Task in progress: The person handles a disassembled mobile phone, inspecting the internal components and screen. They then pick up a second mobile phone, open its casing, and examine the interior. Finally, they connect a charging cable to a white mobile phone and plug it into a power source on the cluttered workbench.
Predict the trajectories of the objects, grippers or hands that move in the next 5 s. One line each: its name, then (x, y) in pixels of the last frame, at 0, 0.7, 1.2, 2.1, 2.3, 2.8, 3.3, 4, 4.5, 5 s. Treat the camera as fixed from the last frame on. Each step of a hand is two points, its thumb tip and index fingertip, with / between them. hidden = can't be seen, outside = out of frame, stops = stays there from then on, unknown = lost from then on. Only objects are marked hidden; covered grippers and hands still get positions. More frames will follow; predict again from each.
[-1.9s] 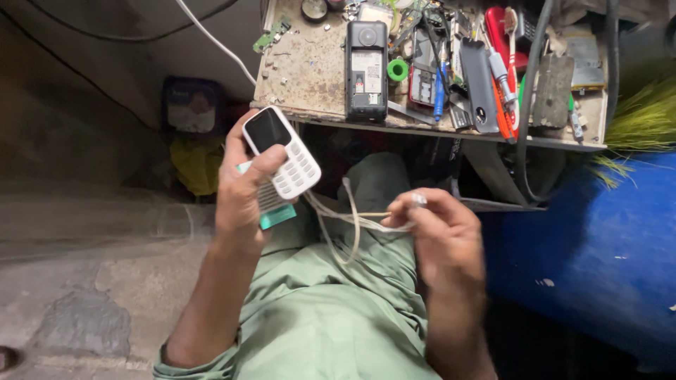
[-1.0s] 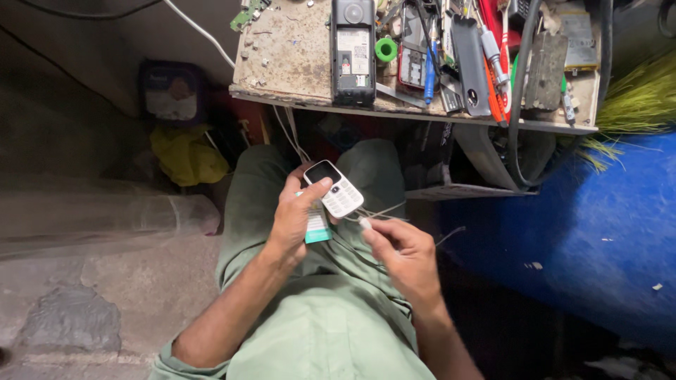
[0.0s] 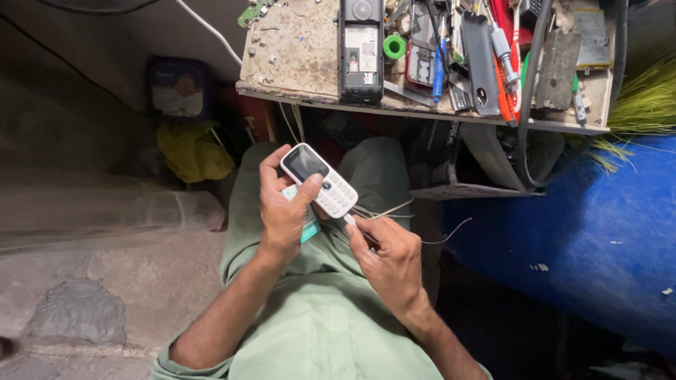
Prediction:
white keypad mobile phone: (319, 180) (316, 181) (303, 164) (293, 146) (293, 147) (303, 171) (244, 188) (68, 222) (280, 231) (318, 236)
teal and white phone battery: (305, 220) (300, 218) (272, 178) (261, 163) (261, 163) (269, 183) (252, 244) (155, 271) (249, 271) (295, 271)
white charging cable: (356, 224) (353, 225) (339, 231) (343, 224) (343, 224) (335, 236) (306, 257) (282, 239) (353, 269) (365, 260)
beige cable with frayed wires: (389, 210) (386, 208) (368, 201) (368, 201) (368, 201) (368, 201) (368, 201) (319, 208) (340, 193) (343, 188)
thin off-white cable: (444, 239) (439, 239) (432, 230) (432, 230) (432, 230) (432, 230) (432, 230) hidden hidden hidden
left hand: (316, 178)/(290, 149) (316, 184)/(285, 148) (306, 168)/(285, 132) (297, 152)/(276, 117) (296, 152)/(277, 117) (305, 176)/(285, 139) (250, 182)/(270, 142) (45, 236)/(83, 173) (302, 239)/(300, 214) (325, 230)/(332, 220)
right hand: (349, 227)/(355, 217) (346, 230)/(349, 219) (353, 236)/(359, 212) (361, 256)/(365, 225) (361, 253)/(365, 227) (327, 250)/(326, 235) (299, 266)/(287, 254) (343, 224)/(340, 213) (350, 206)/(346, 200) (370, 201)/(373, 183)

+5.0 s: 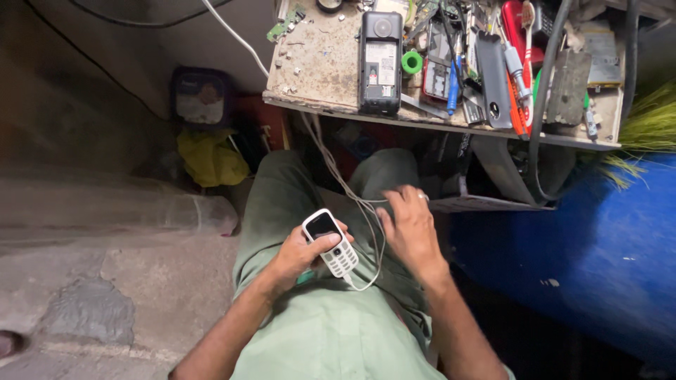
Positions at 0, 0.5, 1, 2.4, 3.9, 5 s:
white keypad mobile phone: (330, 243) (357, 232) (532, 239) outside (610, 288) (584, 289)
teal and white phone battery: (306, 277) hidden hidden hidden hidden (248, 186)
white charging cable: (375, 269) (350, 193) (428, 266) (474, 241) (434, 235) (415, 233)
beige cable with frayed wires: (357, 198) (357, 198) (397, 229) (440, 235) (354, 235) (269, 142)
thin off-white cable: hidden hidden (411, 229) (576, 214) (352, 223) (352, 223)
left hand: (337, 237)/(344, 229) (351, 217)/(347, 213) (380, 212)/(385, 196) (376, 207)/(394, 188) (317, 154)/(316, 145) (252, 157)/(254, 154)
right hand: (381, 212)/(385, 194) (366, 230)/(353, 217) (533, 260)/(524, 229) outside (635, 341)/(611, 321) (570, 318)/(576, 280)

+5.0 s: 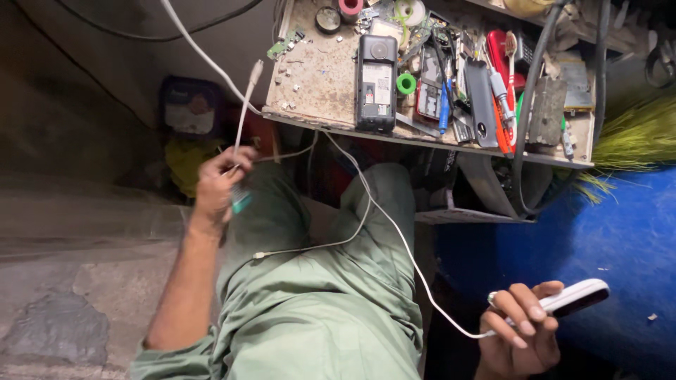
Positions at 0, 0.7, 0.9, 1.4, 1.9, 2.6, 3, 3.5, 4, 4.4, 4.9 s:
white keypad mobile phone: (565, 302) (567, 333) (508, 310) (394, 276) (410, 257) (585, 284) (513, 262) (421, 234) (354, 227) (361, 214) (371, 211)
teal and white phone battery: (241, 202) (322, 255) (345, 270) hidden hidden hidden hidden hidden hidden hidden (138, 94)
white charging cable: (407, 248) (398, 257) (389, 262) (343, 261) (322, 248) (392, 237) (361, 239) (309, 214) (271, 189) (243, 173) (221, 108)
beige cable with frayed wires: (264, 158) (205, 84) stops
thin off-white cable: (343, 241) (343, 241) (343, 241) (343, 241) (292, 152) (232, 193) (281, 194) (258, 183) (258, 183) hidden hidden
left hand: (245, 172)/(247, 170) (369, 247)/(362, 240) (372, 234)/(382, 230) (347, 182)/(345, 183) (273, 162)/(271, 184) (205, 225)/(191, 226) (277, 140)/(272, 131) (261, 91)/(260, 90) (255, 73)/(258, 73) (208, 53)/(205, 52) (162, 26)/(169, 19)
right hand: (553, 329)/(558, 293) (543, 367)/(556, 328) (499, 342)/(500, 309) (395, 283)/(374, 268) (395, 270)/(395, 252) (580, 308)/(563, 276) (559, 315)/(550, 275) (388, 261)/(379, 227) (343, 246)/(334, 225) (350, 232)/(343, 211) (347, 228)/(347, 216)

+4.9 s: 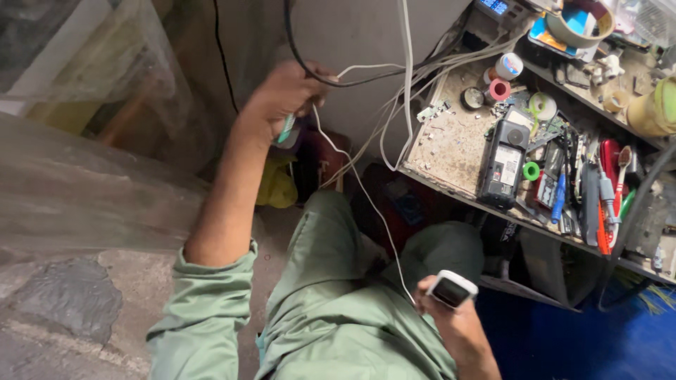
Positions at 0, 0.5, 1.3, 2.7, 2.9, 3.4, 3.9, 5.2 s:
white keypad mobile phone: (450, 291) (397, 264) (374, 220) (303, 199) (334, 280) (421, 277) (414, 251) (372, 286)
teal and white phone battery: (286, 130) (277, 165) (254, 262) hidden hidden hidden hidden hidden
white charging cable: (349, 160) (333, 156) (318, 162) (317, 125) (337, 160) (351, 176) (418, 182) (395, 173)
left hand: (331, 85)/(336, 80) (312, 151)/(309, 150) (266, 244)/(290, 185) (311, 200)/(292, 190) (337, 266)/(329, 256) (355, 293)/(352, 274) (314, 219)/(319, 214) (444, 86)/(444, 85)
right hand: (421, 300)/(422, 287) (374, 278)/(373, 267) (364, 221)/(360, 208) (342, 221)/(343, 203) (380, 246)/(349, 221) (416, 299)/(382, 277) (394, 272)/(377, 236) (369, 304)/(356, 257)

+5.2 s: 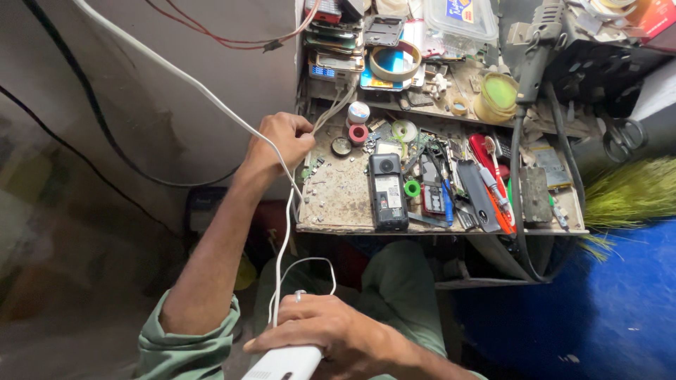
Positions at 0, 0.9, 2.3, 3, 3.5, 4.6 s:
white keypad mobile phone: (285, 365) (314, 354) (335, 338) (329, 339) (330, 337) hidden
white charging cable: (285, 237) (308, 228) (304, 228) (304, 230) (304, 232) (280, 251)
left hand: (309, 136)/(313, 133) (334, 85)/(335, 89) (348, 84)/(335, 90) (348, 85)/(336, 92) (349, 89)/(338, 94) (280, 152)/(279, 164)
right hand: outside/(256, 347) (302, 367)/(279, 348) (320, 348)/(301, 343) (323, 359)/(299, 344) (323, 352)/(295, 337) outside

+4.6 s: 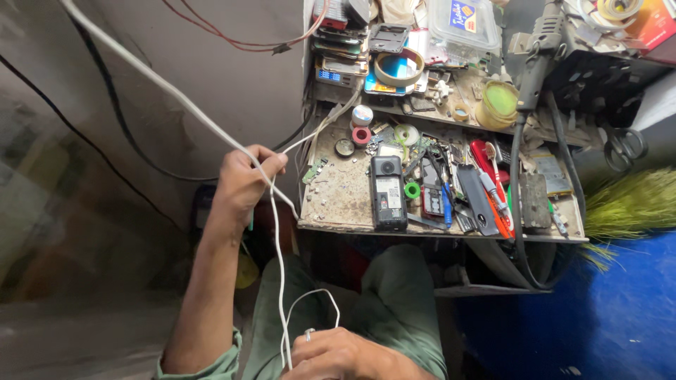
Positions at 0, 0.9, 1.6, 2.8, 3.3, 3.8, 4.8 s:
white keypad mobile phone: hidden (361, 331) (357, 266) (420, 271) (414, 274) (409, 280) (404, 283)
white charging cable: (280, 253) (241, 289) (301, 310) (317, 279) (319, 288) (316, 283) (303, 280)
left hand: (283, 158)/(282, 168) (222, 325)/(223, 320) (342, 238)/(334, 220) (349, 90)/(330, 89) (343, 90)/(330, 89) (333, 98)/(329, 94) (330, 98)/(332, 102)
right hand: outside (332, 357)/(322, 345) (324, 269)/(335, 240) (386, 274)/(379, 266) (379, 278)/(372, 272) (375, 285)/(369, 277) (372, 288)/(367, 279)

